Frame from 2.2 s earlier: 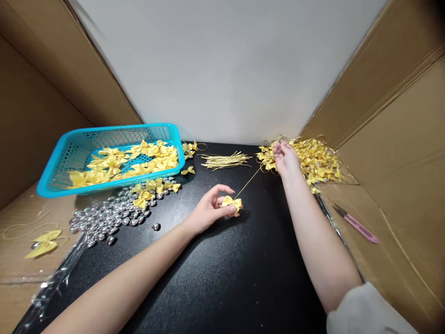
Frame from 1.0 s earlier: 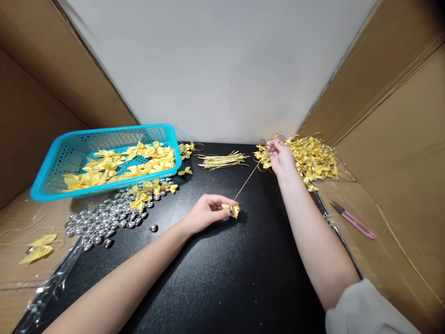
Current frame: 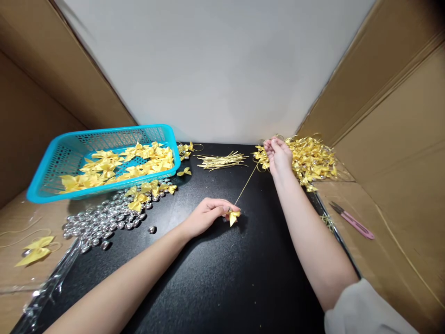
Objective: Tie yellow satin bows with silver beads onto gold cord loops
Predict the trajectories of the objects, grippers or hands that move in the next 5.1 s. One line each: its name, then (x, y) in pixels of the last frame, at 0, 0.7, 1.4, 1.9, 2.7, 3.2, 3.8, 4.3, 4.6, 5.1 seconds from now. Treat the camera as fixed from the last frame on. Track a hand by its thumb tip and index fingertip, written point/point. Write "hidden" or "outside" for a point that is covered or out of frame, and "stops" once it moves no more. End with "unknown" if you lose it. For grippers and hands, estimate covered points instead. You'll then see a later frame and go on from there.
yellow satin bow with silver bead and gold string: (234, 216) (233, 214) (233, 211) (230, 208) (229, 205) (228, 202) (231, 202) (237, 220) (239, 230) (243, 250)
left hand: (231, 209)/(239, 214) (234, 226)/(238, 200) (236, 222)/(224, 209) (236, 218)/(237, 206) (231, 206)/(224, 201) (232, 208)/(226, 205) (233, 204)/(232, 200) (236, 225)/(236, 228) (244, 247)/(237, 252) (257, 296)/(248, 276)
right hand: (271, 140)/(273, 139) (271, 139)/(272, 139) (271, 138)/(274, 139) (279, 133)/(281, 135) (277, 135)/(279, 137) (277, 136)/(279, 137) (277, 136)/(279, 138) (274, 134)/(277, 139) (250, 147)/(252, 148) (236, 170)/(236, 169)

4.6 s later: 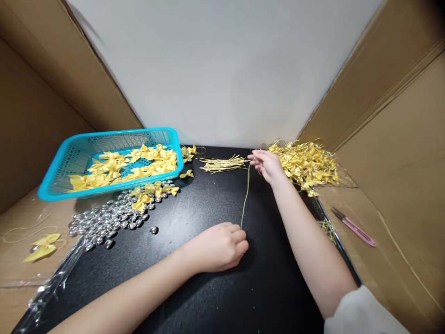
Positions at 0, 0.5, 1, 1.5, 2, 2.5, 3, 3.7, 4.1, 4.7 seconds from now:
yellow satin bow with silver bead and gold string: (239, 233) (243, 253) (247, 277) stops
gold cord loop: hidden hidden hidden hidden (237, 213) (235, 222) (235, 218) (238, 223) stops
left hand: (244, 250)/(237, 255) (256, 301)/(248, 280) (265, 293)/(255, 268) (216, 195)/(211, 179) (224, 207)/(219, 209) (230, 217)/(230, 220) (225, 215)/(220, 223) (228, 217)/(228, 221) (239, 221)/(236, 221) (242, 224)/(236, 224)
right hand: (252, 151)/(254, 152) (238, 173)/(237, 172) (232, 171)/(232, 170) (225, 176)/(226, 178) (238, 212)/(244, 221) (244, 234)/(247, 226) (249, 231)/(245, 223) (249, 228)/(245, 232) (247, 226)/(251, 226) (248, 226)/(254, 224)

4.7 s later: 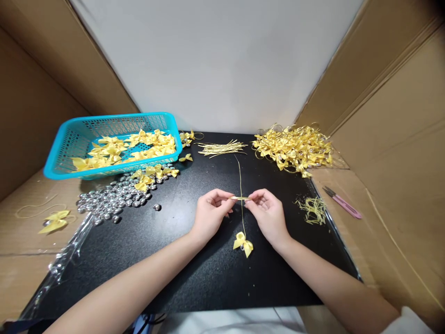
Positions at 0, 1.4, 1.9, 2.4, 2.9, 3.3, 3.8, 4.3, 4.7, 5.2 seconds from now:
yellow satin bow with silver bead and gold string: (243, 244) (243, 244) (243, 244) (245, 244) (246, 244) (248, 247) (241, 218) (240, 209) (241, 209) (238, 214)
gold cord loop: (238, 199) (238, 203) (238, 205) (242, 205) (249, 221) (259, 267) (248, 226) (246, 218) (241, 218) (237, 215)
left hand: (238, 199)/(233, 200) (237, 200)/(233, 201) (237, 203)/(234, 199) (242, 243)/(241, 233) (243, 240)/(242, 233) (248, 246)/(246, 240) (241, 220)/(236, 219) (241, 216)/(239, 212) (239, 215)/(238, 215) (236, 218)/(229, 221)
right hand: (244, 200)/(250, 200) (242, 201)/(241, 200) (242, 203)/(241, 205) (243, 202)/(242, 205) (247, 216)/(246, 220) (255, 253)/(256, 262) (246, 218)/(246, 223) (243, 209)/(242, 215) (244, 212)/(241, 216) (241, 215)/(237, 214)

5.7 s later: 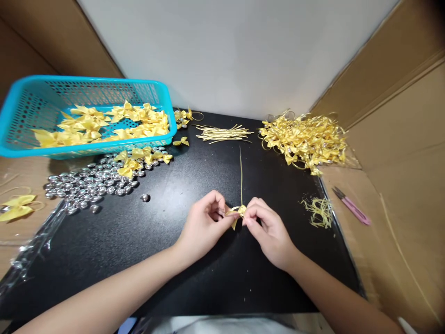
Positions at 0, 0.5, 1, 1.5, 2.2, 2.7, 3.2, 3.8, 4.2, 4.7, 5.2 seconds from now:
yellow satin bow with silver bead and gold string: (237, 214) (222, 200) (211, 186) (199, 172) (151, 165) (185, 216) (221, 191) (238, 231) (235, 207) (233, 203) (234, 202)
gold cord loop: (229, 212) (214, 198) (205, 183) (193, 166) (132, 162) (154, 208) (205, 183) (222, 224) (220, 202) (220, 198) (222, 208)
left hand: (237, 213)/(221, 213) (225, 197)/(208, 195) (215, 184)/(199, 184) (204, 174)/(191, 168) (156, 171)/(143, 166) (179, 218)/(172, 196) (221, 191)/(202, 188) (239, 230)/(217, 213) (236, 206)/(217, 201) (233, 202)/(224, 200) (234, 203)/(227, 208)
right hand: (246, 218)/(247, 231) (273, 230)/(269, 235) (319, 244)/(310, 248) (306, 219)/(302, 228) (258, 209)/(255, 207) (262, 185)/(263, 181) (262, 172)/(264, 170) (262, 143)/(267, 143) (260, 156)/(260, 162) (245, 209)/(245, 216) (245, 210)/(245, 219)

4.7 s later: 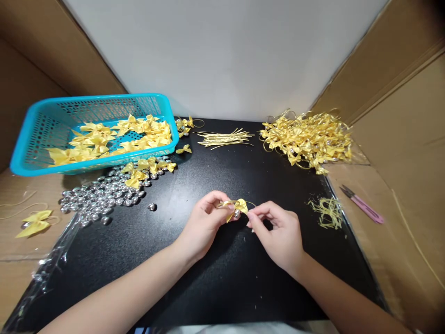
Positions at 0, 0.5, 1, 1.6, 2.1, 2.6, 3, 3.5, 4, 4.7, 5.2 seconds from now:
yellow satin bow with silver bead and gold string: (238, 209) (239, 208) (240, 210) (241, 211) (243, 214) (242, 215) (243, 217) (240, 221) stops
gold cord loop: (225, 204) (227, 215) (234, 227) (235, 230) (234, 231) (233, 230) (230, 224) (227, 210) stops
left hand: (238, 208)/(229, 206) (239, 209)/(232, 214) (238, 219)/(238, 226) (238, 223)/(240, 229) (237, 221)/(237, 230) (238, 221)/(236, 229) (240, 217)/(233, 222) (241, 216)/(231, 218) (243, 217)/(233, 219) stops

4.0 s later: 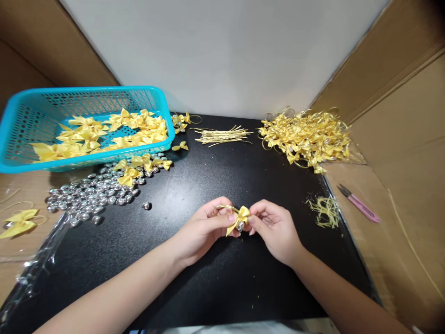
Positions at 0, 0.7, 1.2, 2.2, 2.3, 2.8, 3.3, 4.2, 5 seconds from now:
gold cord loop: (227, 210) (225, 212) (227, 212) (227, 214) (227, 213) (228, 216) (226, 214) (227, 212) (222, 219)
right hand: (244, 216)/(248, 222) (245, 218)/(248, 222) (251, 218)/(250, 228) (254, 218)/(253, 230) (254, 218)/(254, 229) (252, 220)/(251, 231) (253, 218)/(253, 228) (249, 221)/(250, 230) (242, 220)/(246, 226)

